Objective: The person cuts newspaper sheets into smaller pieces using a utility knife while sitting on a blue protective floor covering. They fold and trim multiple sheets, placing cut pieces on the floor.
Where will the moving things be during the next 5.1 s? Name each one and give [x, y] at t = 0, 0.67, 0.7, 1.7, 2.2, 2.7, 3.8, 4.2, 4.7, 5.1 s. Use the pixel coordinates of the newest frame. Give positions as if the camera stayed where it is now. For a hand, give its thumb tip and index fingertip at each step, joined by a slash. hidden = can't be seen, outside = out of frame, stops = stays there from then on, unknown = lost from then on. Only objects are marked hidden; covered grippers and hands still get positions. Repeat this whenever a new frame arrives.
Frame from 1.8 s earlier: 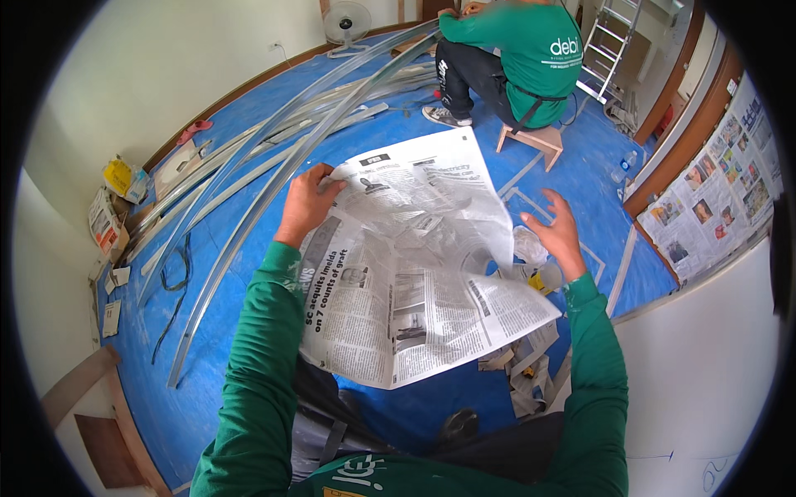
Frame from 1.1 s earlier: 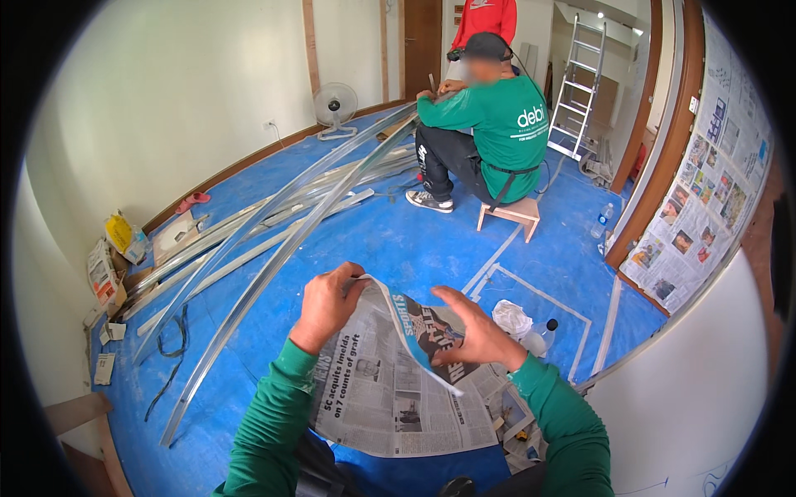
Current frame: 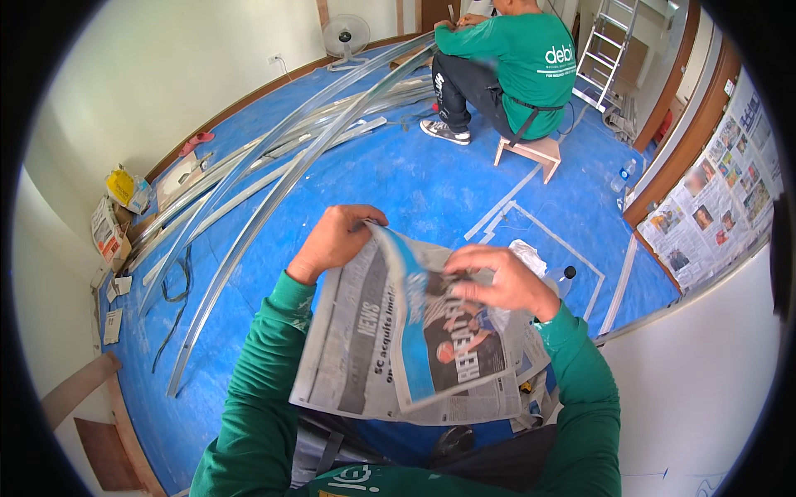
newspaper sheet with blue sports banner: [410, 329] [391, 312] [396, 311] [411, 288] [435, 284] [435, 321] [456, 328] [454, 313] [446, 332] [442, 347]
left hand: [371, 232]/[381, 223] [281, 230]/[297, 226] [281, 224]/[295, 216] [303, 199]/[297, 184] [295, 216]/[302, 213] [425, 255]/[418, 242] [433, 289]/[421, 288] [414, 280]/[398, 276] [421, 291]/[411, 280] [392, 289]/[380, 281]
right hand: [457, 286]/[452, 269] [500, 239]/[490, 249] [500, 240]/[490, 249] [517, 229]/[503, 234] [542, 214]/[545, 213] [485, 229]/[494, 224] [547, 207]/[544, 207] [558, 216]/[560, 210] [438, 277]/[436, 266] [454, 271]/[454, 268]

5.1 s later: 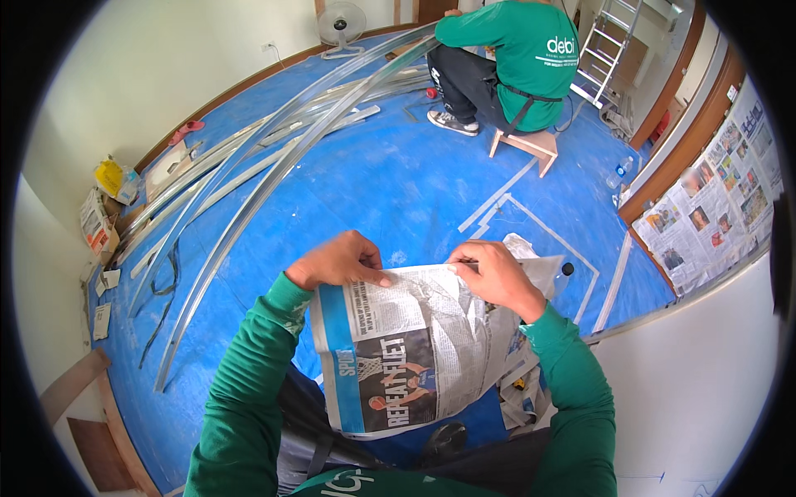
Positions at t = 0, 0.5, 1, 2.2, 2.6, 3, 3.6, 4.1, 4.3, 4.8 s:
newspaper sheet with blue sports banner: [442, 345] [448, 318] [451, 328] [451, 351] [448, 350] [450, 344] [432, 334] [381, 337] [380, 335] [369, 327]
left hand: [389, 285]/[376, 275] [361, 226]/[357, 223] [374, 240]/[372, 210] [417, 266]/[421, 259] [375, 259]/[379, 254] [341, 242]/[344, 235] [395, 266]/[395, 264] [360, 245]/[363, 243] [368, 249]/[370, 244] [380, 264]/[377, 264]
right hand: [454, 266]/[454, 263] [484, 248]/[488, 247] [477, 255]/[480, 257] [434, 264]/[435, 263] [443, 262]/[442, 259] [451, 261]/[450, 257] [439, 271]/[439, 270] [423, 268]/[422, 264] [412, 271]/[414, 271] [419, 275]/[422, 275]

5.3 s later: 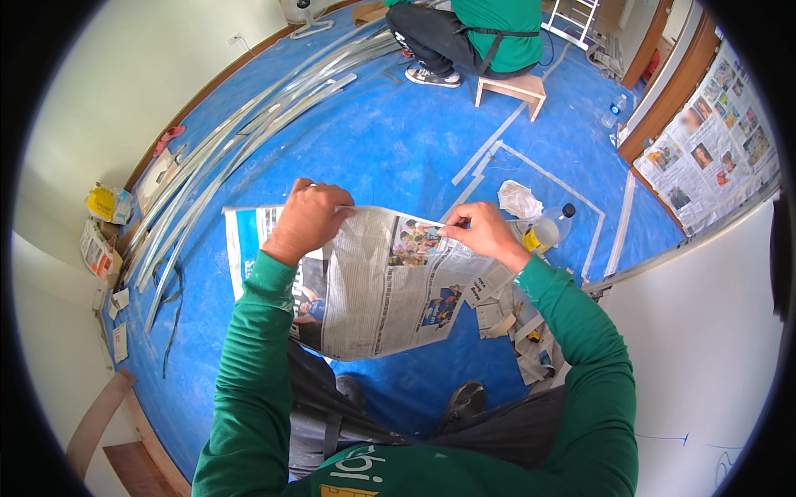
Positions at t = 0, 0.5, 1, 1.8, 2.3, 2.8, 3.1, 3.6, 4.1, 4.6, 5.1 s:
newspaper sheet with blue sports banner: [351, 283] [345, 299] [339, 292] [379, 304] [366, 300] [371, 310] [369, 309] [362, 301] [374, 305] [362, 295] [361, 300]
left hand: [354, 213]/[353, 208] [383, 228]/[380, 227] [369, 222]/[365, 219] [393, 231]/[397, 229] [381, 223]/[381, 221] [399, 233]/[400, 227] [390, 225]/[389, 224] [387, 224]/[386, 223] [396, 236]/[396, 233] [370, 217]/[372, 213] [393, 235]/[395, 231]
right hand: [439, 231]/[447, 229] [445, 232]/[452, 230] [469, 213]/[466, 200] [434, 223]/[435, 225] [437, 218]/[433, 200] [431, 220]/[426, 220] [469, 202]/[463, 200] [468, 198]/[462, 186] [423, 234]/[420, 231] [499, 192]/[498, 191] [434, 229]/[433, 222]

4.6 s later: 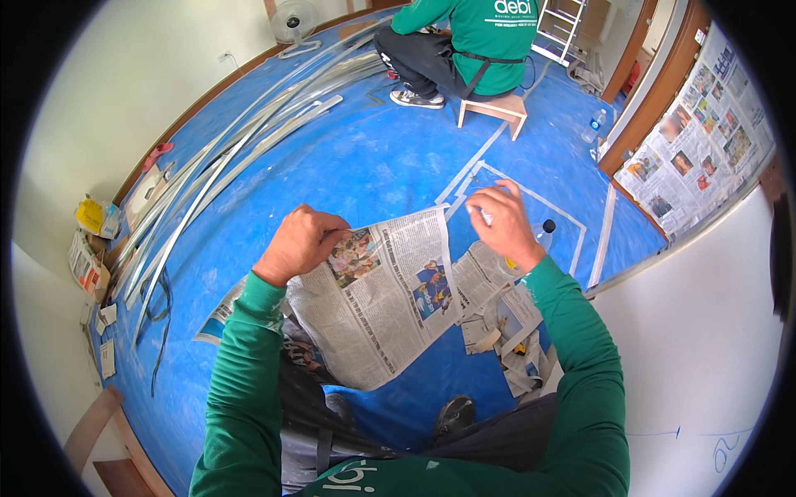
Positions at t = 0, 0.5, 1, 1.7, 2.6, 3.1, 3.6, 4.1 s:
newspaper sheet with blue sports banner: [336, 311] [335, 315] [367, 326] [381, 316] [384, 301] [379, 297] [376, 292] [383, 311]
left hand: [343, 235]/[346, 231] [365, 252]/[368, 248] [383, 254]/[386, 250] [369, 267]/[374, 266] [316, 280]/[323, 278] [280, 275]/[287, 269] [255, 264]/[259, 259] [258, 230]/[262, 224]
right hand: [470, 208]/[469, 207] [405, 246]/[404, 239] [398, 244]/[405, 250] [430, 221]/[431, 224] [472, 195]/[479, 196] [492, 192]/[498, 194] [509, 194]/[512, 198] [453, 212]/[458, 209]

